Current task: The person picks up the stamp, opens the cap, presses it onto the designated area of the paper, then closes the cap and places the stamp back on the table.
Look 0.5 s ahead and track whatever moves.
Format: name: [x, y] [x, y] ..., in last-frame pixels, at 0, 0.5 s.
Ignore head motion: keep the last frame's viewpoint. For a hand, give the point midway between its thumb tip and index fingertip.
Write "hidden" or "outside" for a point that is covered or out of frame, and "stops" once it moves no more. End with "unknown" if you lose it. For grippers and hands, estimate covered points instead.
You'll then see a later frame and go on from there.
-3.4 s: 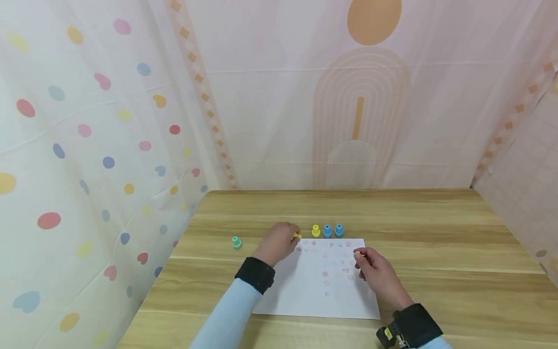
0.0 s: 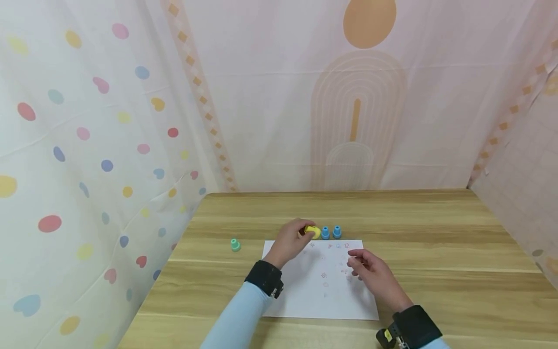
yellow stamp: [313, 231] [302, 228]
left hand: [302, 229] [290, 226]

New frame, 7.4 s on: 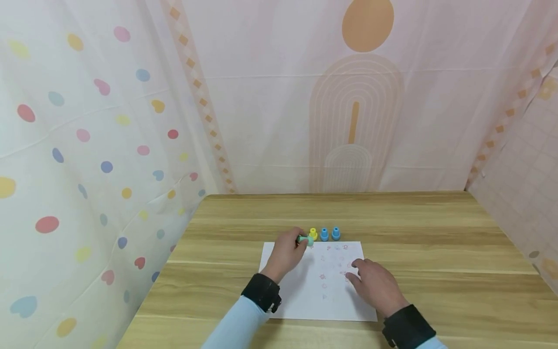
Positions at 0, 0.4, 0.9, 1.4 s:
mint green stamp: [305, 239] [324, 247] [340, 259] [341, 260]
left hand: [295, 237] [311, 245] [328, 258] [331, 260]
right hand: [337, 271] [333, 263] [331, 254] [333, 258]

